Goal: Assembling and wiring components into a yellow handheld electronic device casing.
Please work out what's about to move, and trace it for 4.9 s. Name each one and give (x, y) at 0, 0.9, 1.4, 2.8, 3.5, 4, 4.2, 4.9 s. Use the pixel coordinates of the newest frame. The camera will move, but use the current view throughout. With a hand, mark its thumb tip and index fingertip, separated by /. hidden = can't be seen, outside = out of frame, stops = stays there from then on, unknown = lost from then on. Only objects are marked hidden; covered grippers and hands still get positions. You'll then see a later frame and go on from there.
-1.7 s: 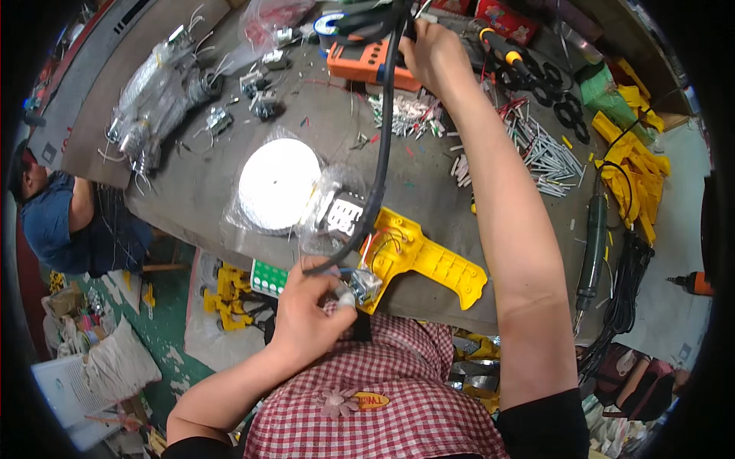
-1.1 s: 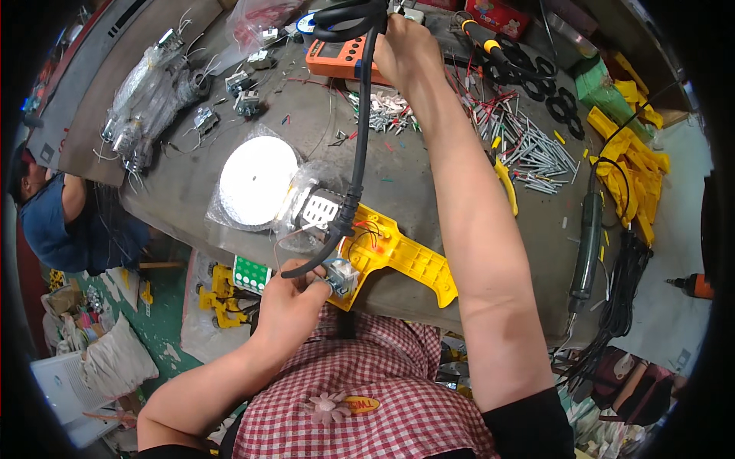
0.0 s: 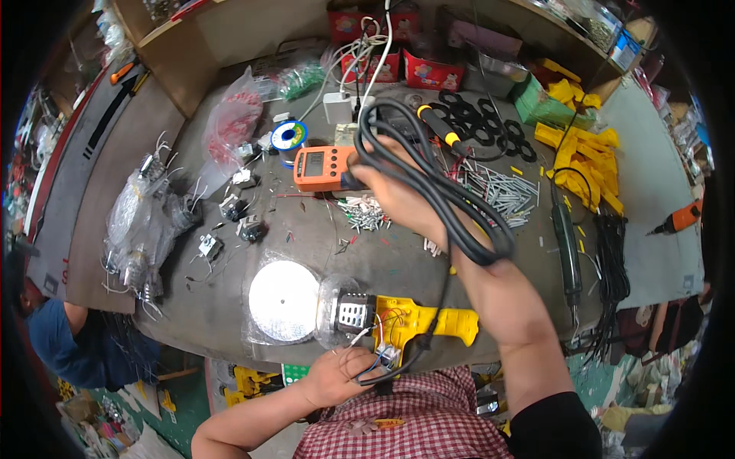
yellow heating tool with round silver plate: (373, 316) (398, 286) hidden hidden hidden (375, 308) stops
bundled black power cord: (431, 184) (579, 323) (571, 331) (571, 331) (571, 331) (571, 331) (571, 331) (560, 311)
left hand: (368, 380)/(380, 372) (387, 357)/(416, 344) (424, 269)/(439, 235) (441, 271)/(453, 240) (438, 276)/(444, 261) (418, 273)/(429, 261) (418, 284)/(436, 272) (427, 367)/(448, 344)
right hand: (364, 169)/(355, 154) (435, 300)/(446, 286) (437, 254)/(448, 240) (455, 260)/(452, 253) (451, 255)/(447, 246) (568, 445)/(574, 444) outside (486, 316)/(491, 297)

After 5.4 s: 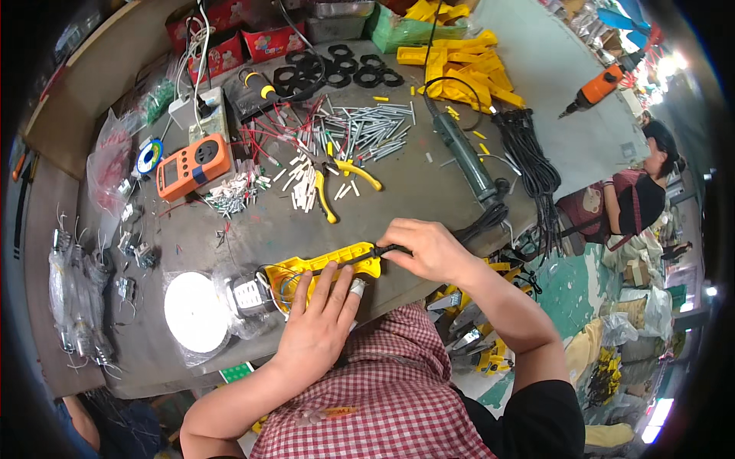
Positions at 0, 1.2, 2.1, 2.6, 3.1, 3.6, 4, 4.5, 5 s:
bundled black power cord: (477, 226) (459, 224) (478, 221) (485, 211) (480, 217) (457, 230) stops
left hand: (344, 325)/(353, 288) (344, 315)/(341, 270) (350, 330)/(348, 285) (308, 353)/(307, 321) (315, 356)/(308, 310) (302, 340)/(301, 307) (308, 344)/(305, 312) stops
right hand: (390, 258)/(390, 244) (548, 369)/(551, 368) (351, 265)/(348, 248) (358, 253)/(356, 242) (353, 255)/(355, 253) (354, 248)/(346, 239) (290, 280)/(283, 265) (307, 293)/(294, 276) (318, 296)/(311, 281)

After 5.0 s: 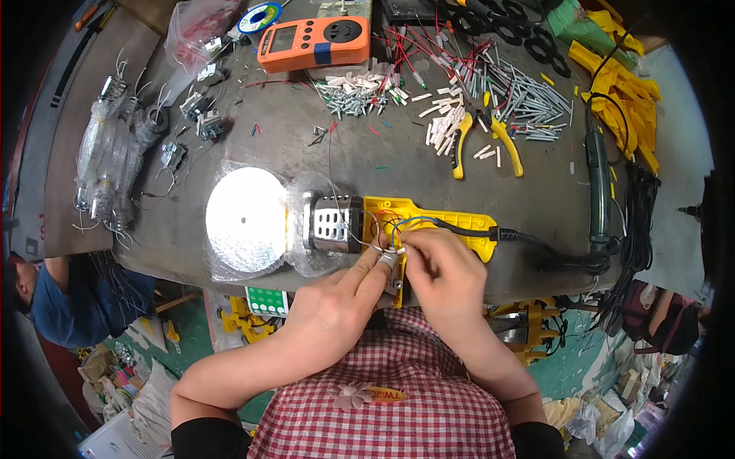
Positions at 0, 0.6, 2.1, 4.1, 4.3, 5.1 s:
yellow casing cover half: hidden hidden hidden (550, 155) (546, 148) (534, 88)
left hand: (368, 300)/(380, 262) (369, 305)/(380, 266) (355, 303)/(356, 251) (341, 261)/(345, 219) (349, 258)/(344, 213) (338, 250)/(339, 207)
right hand: (408, 254)/(411, 235) (418, 264)/(418, 232) (533, 125)/(524, 114) (472, 211)/(472, 206) (473, 181)/(475, 175) (498, 117)/(504, 98)

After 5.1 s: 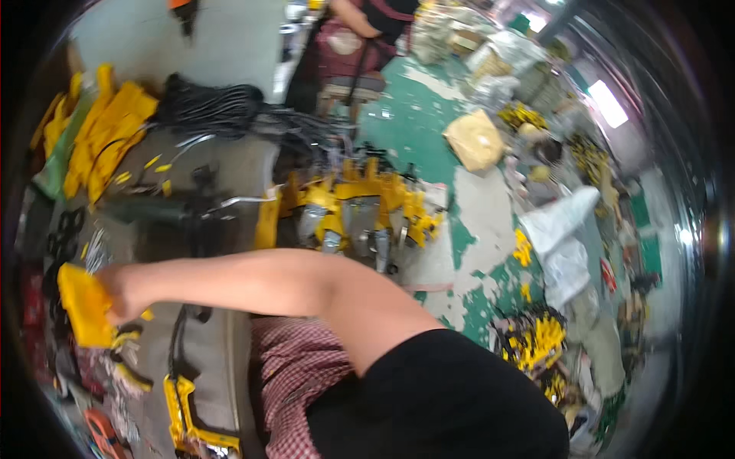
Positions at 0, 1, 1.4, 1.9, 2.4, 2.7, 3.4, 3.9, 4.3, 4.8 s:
yellow casing cover half: (86, 304) (201, 430) (206, 424) (199, 421) (188, 418) (184, 423) (187, 429) stops
left hand: (225, 450)/(197, 444) (266, 434)/(199, 444) outside (174, 454)/(141, 442) (202, 414)/(174, 413) (198, 414)/(172, 412) (162, 447)/(150, 444) outside/(239, 457) outside (203, 435)/(174, 437)
right hand: (114, 329)/(103, 317) (208, 395)/(175, 402) (211, 393)/(175, 402) (206, 396)/(167, 397) (186, 394)/(173, 387) (140, 401)/(136, 405) (132, 387)/(131, 381) (252, 443)/(239, 438) (175, 431)/(164, 427) (187, 417)/(161, 415)

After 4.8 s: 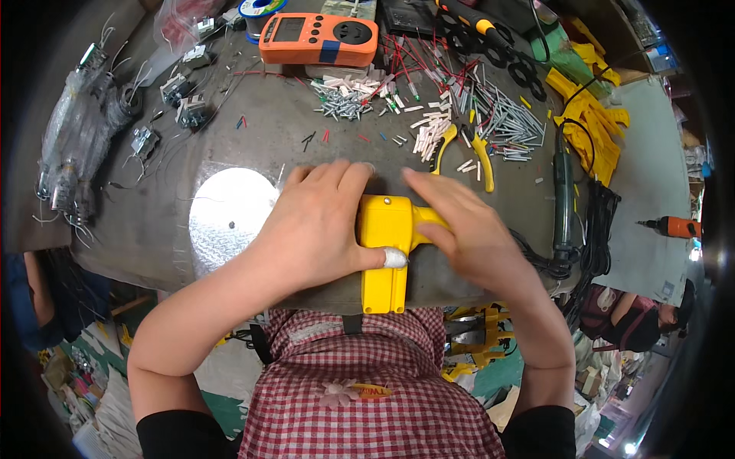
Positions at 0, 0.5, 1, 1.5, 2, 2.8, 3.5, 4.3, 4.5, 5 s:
yellow heating tool with round silver plate: (358, 226) (358, 226) (358, 226) (358, 226) (358, 226) (358, 226) (358, 226) (366, 228) (366, 239) (368, 237)
left hand: (386, 252)/(369, 197) (422, 257)/(430, 185) (382, 139)/(380, 127) (414, 162)/(435, 144) (442, 217)/(463, 207) (433, 245)/(444, 199) (425, 222)/(462, 214) (395, 171)/(404, 162) (383, 188)/(409, 173) (396, 197)/(400, 185)
right hand: (416, 236)/(415, 192) (422, 230)/(427, 197) (402, 144)/(406, 132) (480, 253)/(483, 237) (458, 248)/(468, 233) (519, 169)/(520, 165) (476, 208)/(471, 153) (437, 243)/(446, 233) (428, 255)/(431, 248) (432, 234)/(444, 217)

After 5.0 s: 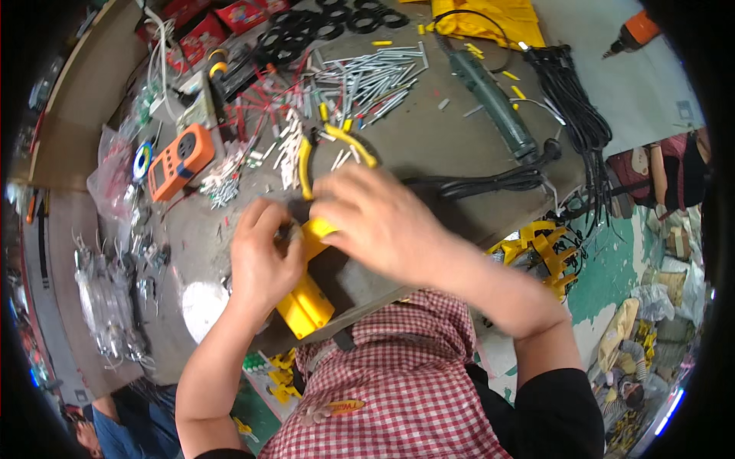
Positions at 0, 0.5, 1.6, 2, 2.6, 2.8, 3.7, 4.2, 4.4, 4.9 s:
yellow heating tool with round silver plate: (276, 281) (294, 256) (294, 256) (294, 256) (294, 256) (294, 256) (294, 256) (310, 236) (309, 243) (307, 244)
yellow casing cover half: (304, 270) (353, 249) (353, 249) (353, 249) (353, 249) (353, 249) (353, 249) (364, 224) (356, 224) (353, 222)
dark green electric screwdriver: (494, 103) (494, 103) (569, 40) (593, 122) (503, 134) (499, 152) (533, 226) (473, 353) (454, 360) (387, 387)
left hand: (291, 233)/(285, 224) (305, 267)/(289, 214) (338, 226)/(350, 188) (381, 247)/(384, 204) (388, 243)/(391, 213) (388, 241)/(389, 209) (404, 224)/(402, 179) (392, 225)/(376, 161) (353, 263)/(339, 189) (351, 261)/(339, 191)
right hand: (330, 247)/(329, 226) (338, 249)/(337, 221) (510, 55)/(527, 23) (473, 142)/(491, 84) (405, 228)/(405, 118) (405, 224)/(403, 147) (427, 247)/(431, 173) (394, 378)/(367, 282) (382, 383)/(352, 287) (360, 412)/(311, 322)

